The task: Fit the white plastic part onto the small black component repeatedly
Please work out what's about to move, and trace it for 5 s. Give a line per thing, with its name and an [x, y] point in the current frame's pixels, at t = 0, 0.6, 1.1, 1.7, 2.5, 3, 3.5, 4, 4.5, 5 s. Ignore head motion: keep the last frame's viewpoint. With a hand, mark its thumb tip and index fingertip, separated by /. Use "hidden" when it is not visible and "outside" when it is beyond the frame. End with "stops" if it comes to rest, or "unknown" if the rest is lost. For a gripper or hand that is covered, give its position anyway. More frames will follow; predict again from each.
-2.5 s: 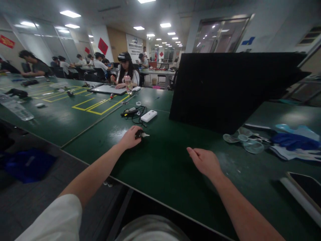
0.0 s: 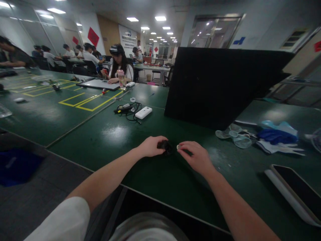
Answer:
small black plastic housing: [164, 145] [168, 149] [167, 147] [167, 148] [167, 148] [167, 148] [167, 148] [166, 147] [133, 131] [120, 121]
white plastic part with stem: hidden [198, 164] [190, 153] [176, 151] [176, 150] [178, 148] [174, 152] [175, 151] [137, 136] [211, 170]
small round white gear: [178, 147] [170, 151] [168, 148] [170, 149] [169, 149] [170, 149] [170, 150] [168, 149] [148, 137] [131, 128]
left hand: [164, 151]/[168, 141] [169, 155]/[172, 145] [167, 151]/[168, 142] [169, 153]/[170, 144] [168, 153]/[170, 144] [169, 154]/[171, 144] [170, 154]/[171, 144] [167, 153]/[169, 143] [130, 135]/[139, 132] [123, 120]/[119, 117]
right hand: [180, 151]/[178, 150] [197, 147]/[193, 143] [189, 157]/[189, 150] [180, 154]/[174, 148] [181, 152]/[176, 145] [182, 148]/[179, 146] [177, 149]/[178, 152] [187, 143]/[189, 157] [184, 143]/[186, 156] [185, 143]/[186, 157]

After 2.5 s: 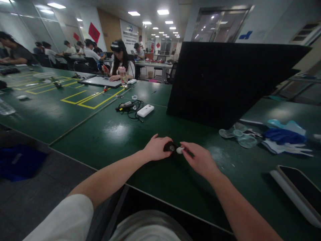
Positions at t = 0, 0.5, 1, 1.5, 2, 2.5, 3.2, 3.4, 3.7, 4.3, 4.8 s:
small black plastic housing: [170, 147] [170, 147] [170, 147] [168, 146] [135, 129] [122, 120] [195, 147] [197, 148] [189, 141] [172, 145] [174, 148]
white plastic part with stem: [180, 150] [181, 148] [177, 151] [178, 150] [139, 136] [217, 172] [217, 172] [217, 172] [217, 172] [217, 172] [211, 161]
small round white gear: [172, 148] [172, 148] [172, 149] [171, 148] [150, 136] [133, 126] hidden hidden hidden [184, 142] [177, 151]
left hand: [171, 152]/[173, 143] [172, 153]/[173, 143] [173, 153]/[174, 143] [170, 152]/[171, 142] [132, 134]/[141, 130] [124, 118]/[120, 115] [199, 149]/[192, 141] [203, 152]/[197, 144] [194, 141]/[189, 136] [173, 150]/[175, 139] [178, 156]/[178, 145]
right hand: [184, 151]/[179, 144] [185, 148]/[182, 145] [180, 149]/[181, 152] [190, 142]/[192, 156] [188, 143]/[189, 155] [188, 143]/[189, 156] [212, 134]/[204, 147] [204, 136]/[200, 147] [207, 136]/[203, 144] [186, 145]/[185, 145] [184, 151]/[179, 149]

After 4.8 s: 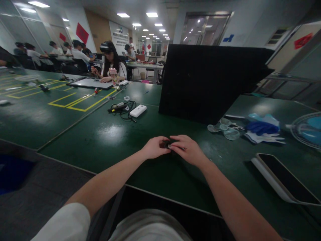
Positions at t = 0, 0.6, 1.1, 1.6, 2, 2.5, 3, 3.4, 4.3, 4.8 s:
small black plastic housing: [166, 144] [164, 141] [163, 141] [164, 142] [165, 143] [165, 144] [165, 144] [165, 144] [140, 128] [127, 119]
white plastic part with stem: [198, 152] [196, 147] [183, 142] [172, 145] [173, 145] [172, 145] [172, 146] [174, 147] hidden hidden
small round white gear: [170, 147] [165, 142] [164, 141] [166, 143] [166, 144] [167, 145] [168, 144] [168, 145] [123, 132] [123, 132]
left hand: [170, 151]/[170, 141] [164, 144]/[165, 135] [163, 143]/[164, 134] [166, 146]/[166, 137] [166, 147]/[167, 138] [167, 147]/[168, 138] [167, 149]/[168, 139] [167, 148]/[168, 138] [116, 135]/[123, 128] [133, 120]/[130, 116]
right hand: [175, 146]/[171, 145] [195, 151]/[194, 141] [186, 146]/[183, 139] [176, 144]/[175, 144] [177, 142]/[176, 143] [176, 143]/[175, 144] [174, 142]/[179, 152] [182, 136]/[184, 150] [179, 138]/[182, 150] [181, 136]/[183, 149]

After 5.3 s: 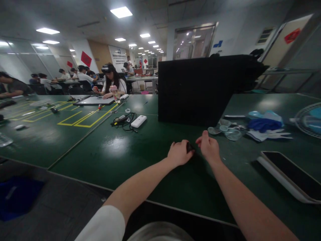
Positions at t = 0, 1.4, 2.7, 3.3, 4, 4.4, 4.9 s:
small black plastic housing: [190, 147] [165, 152] [163, 150] [156, 147] [111, 137] [118, 132] [165, 142]
white plastic part with stem: hidden hidden [169, 153] [164, 150] [118, 142] hidden hidden
small round white gear: hidden [171, 153] [165, 151] [159, 148] [138, 149] [127, 149] [127, 149]
left hand: [192, 150]/[187, 142] [168, 160]/[170, 148] [164, 155]/[165, 146] [156, 151]/[157, 143] [110, 143]/[114, 135] [119, 133]/[115, 129] [168, 146]/[164, 139]
right hand: [204, 131]/[197, 143] [173, 154]/[170, 153] [170, 152]/[174, 157] [181, 141]/[185, 155] [182, 141]/[185, 154] [183, 141]/[185, 153] [196, 134]/[196, 147]

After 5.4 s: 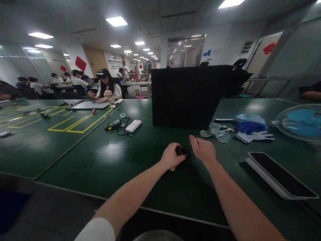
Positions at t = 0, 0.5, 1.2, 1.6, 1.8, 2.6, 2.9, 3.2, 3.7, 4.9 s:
small black plastic housing: [181, 151] [152, 152] [156, 157] [157, 158] [156, 155] [155, 155] [155, 155] [156, 156] [156, 156] [105, 142]
white plastic part with stem: hidden hidden hidden [177, 152] [181, 153] [166, 156] [165, 157] [163, 158] [165, 159] [122, 146]
small round white gear: [173, 169] [170, 158] [160, 159] [159, 158] [157, 156] [157, 156] [158, 156] [158, 157] [159, 157] [109, 151]
left hand: [184, 155]/[180, 147] [152, 157]/[153, 147] [160, 164]/[161, 153] [158, 162]/[159, 151] [156, 159]/[156, 149] [156, 159]/[157, 150] [156, 160]/[157, 150] [158, 161]/[158, 151] [158, 162]/[159, 152] [109, 143]/[106, 138]
right hand: [191, 137]/[192, 147] [169, 168]/[171, 167] [162, 161]/[160, 162] [174, 151]/[175, 150] [176, 153]/[182, 152] [167, 158]/[164, 153] [167, 157]/[164, 155] [164, 157]/[164, 158] [170, 148]/[174, 161] [169, 148]/[174, 160]

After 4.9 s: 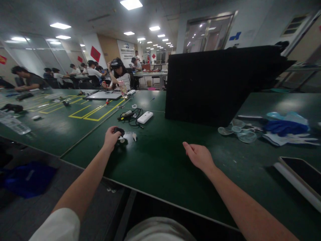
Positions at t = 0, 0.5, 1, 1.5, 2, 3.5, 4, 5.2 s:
small black plastic housing: [119, 132] [171, 139] [189, 144] [165, 139] [172, 147] [173, 149] [173, 149] [152, 143]
white plastic part with stem: [134, 137] [134, 137] [134, 137] hidden hidden [184, 152] [183, 152] [161, 143]
small round white gear: [122, 140] hidden hidden hidden [179, 149] [177, 151] [176, 151] [155, 143]
left hand: [122, 133]/[119, 128] [175, 141]/[171, 135] [195, 145]/[189, 140] [171, 142]/[169, 134] [176, 154]/[175, 141] [175, 154]/[175, 144] [175, 154]/[174, 145] [153, 147]/[153, 138]
right hand: [184, 143]/[188, 156] [207, 133]/[203, 146] [203, 135]/[199, 145] [182, 156]/[181, 152] [181, 152]/[179, 151] [185, 153]/[183, 153] [186, 152]/[184, 153] [189, 143]/[194, 151]

